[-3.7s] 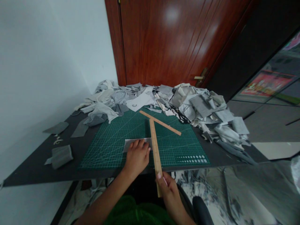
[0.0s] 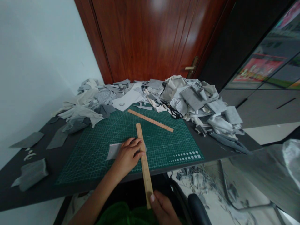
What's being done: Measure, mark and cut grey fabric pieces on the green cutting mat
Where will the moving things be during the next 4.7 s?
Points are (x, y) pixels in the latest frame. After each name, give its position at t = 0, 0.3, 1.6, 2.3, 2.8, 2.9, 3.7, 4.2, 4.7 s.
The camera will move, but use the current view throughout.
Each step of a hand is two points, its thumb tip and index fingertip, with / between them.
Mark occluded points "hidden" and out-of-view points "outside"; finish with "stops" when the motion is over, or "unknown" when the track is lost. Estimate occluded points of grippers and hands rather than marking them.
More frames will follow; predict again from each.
pink tailor's chalk: hidden hidden (160, 201) (160, 202) (162, 201) (164, 200) (165, 192) (148, 129) (146, 138)
left hand: (141, 151)/(145, 145) (141, 151)/(145, 145) (142, 151)/(145, 145) (142, 153)/(145, 145) (143, 157)/(145, 145) stops

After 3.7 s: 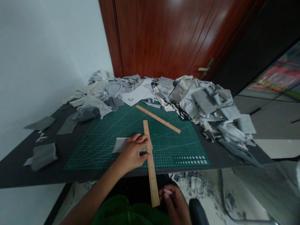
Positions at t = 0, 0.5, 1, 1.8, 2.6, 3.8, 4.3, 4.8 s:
pink tailor's chalk: (168, 192) (156, 127) (153, 136) (152, 139) (152, 139) (152, 141) (152, 144) (155, 151)
right hand: (167, 191)/(163, 190) (154, 127)/(154, 126) (153, 135)/(152, 137) (151, 138)/(149, 140) (153, 138)/(150, 143) (154, 140)/(149, 143) (154, 143)/(150, 147) (156, 149)/(152, 153)

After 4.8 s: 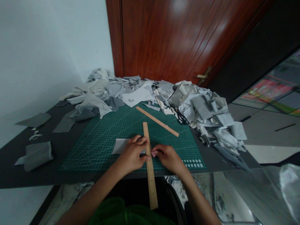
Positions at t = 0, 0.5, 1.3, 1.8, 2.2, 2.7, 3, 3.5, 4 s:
pink tailor's chalk: (154, 154) (152, 145) (152, 145) (151, 141) (151, 144) (171, 156) hidden hidden hidden
right hand: (155, 151)/(152, 155) (153, 144)/(149, 145) (153, 143)/(150, 146) (152, 140)/(150, 142) (153, 142)/(149, 145) (172, 153)/(168, 156) (173, 183)/(170, 189) (154, 186)/(143, 194) (158, 188)/(153, 189)

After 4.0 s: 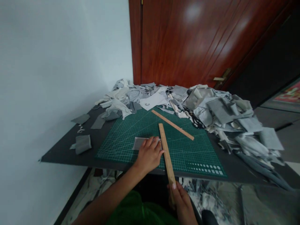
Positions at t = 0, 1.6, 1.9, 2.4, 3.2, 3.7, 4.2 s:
wide wooden ruler: (168, 159) hidden (175, 142) (154, 143) stops
grey rectangular fabric piece: (148, 144) (154, 146) (155, 149) (153, 156) stops
left hand: (161, 150)/(161, 143) (165, 158)/(160, 155) (164, 156)/(164, 150) (161, 156)/(160, 156) (160, 155)/(163, 148) stops

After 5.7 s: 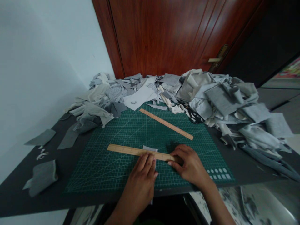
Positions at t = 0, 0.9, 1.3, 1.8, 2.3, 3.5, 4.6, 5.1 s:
wide wooden ruler: (144, 153) (145, 153) (146, 155) (144, 158) (144, 159) (142, 162) (143, 163) (140, 171)
pink tailor's chalk: hidden hidden hidden (150, 185) hidden hidden (166, 147) hidden
left hand: (155, 173)/(157, 161) (155, 173)/(158, 160) (154, 172)/(159, 160) (155, 170)/(162, 162) (155, 170)/(159, 159) (155, 170)/(159, 160) (156, 171)/(159, 161) (159, 175)/(159, 173)
right hand: (169, 161)/(170, 158) (175, 155)/(174, 146) (187, 144)/(187, 136) (148, 209)/(148, 171) unknown

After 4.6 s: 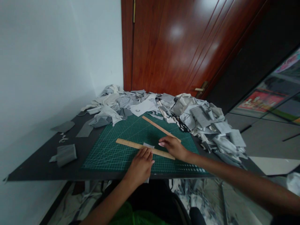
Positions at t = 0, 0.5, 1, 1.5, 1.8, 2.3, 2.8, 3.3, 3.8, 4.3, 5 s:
wide wooden ruler: (146, 149) (145, 149) (145, 148) (151, 143) (154, 139) (155, 136) (159, 138) (162, 141) stops
grey rectangular fabric piece: (146, 161) (146, 161) (146, 161) (146, 156) (144, 153) (143, 147) stops
pink tailor's chalk: (161, 144) hidden hidden hidden hidden hidden hidden (186, 141) (187, 143) (188, 145) hidden
left hand: (153, 160)/(155, 154) (154, 163)/(154, 163) (153, 163)/(155, 162) (151, 161)/(154, 152) (157, 172)/(155, 162) (158, 169)/(155, 152) (157, 169)/(151, 152) (158, 170)/(152, 150) stops
right hand: (161, 144)/(159, 145) (160, 155)/(162, 159) (160, 156)/(161, 155) (163, 155)/(166, 158) (164, 151)/(166, 156) (164, 148)/(168, 156) (167, 147)/(170, 147) (187, 134)/(185, 131) (182, 130)/(183, 129) (183, 129)/(182, 132) (182, 120)/(177, 124)

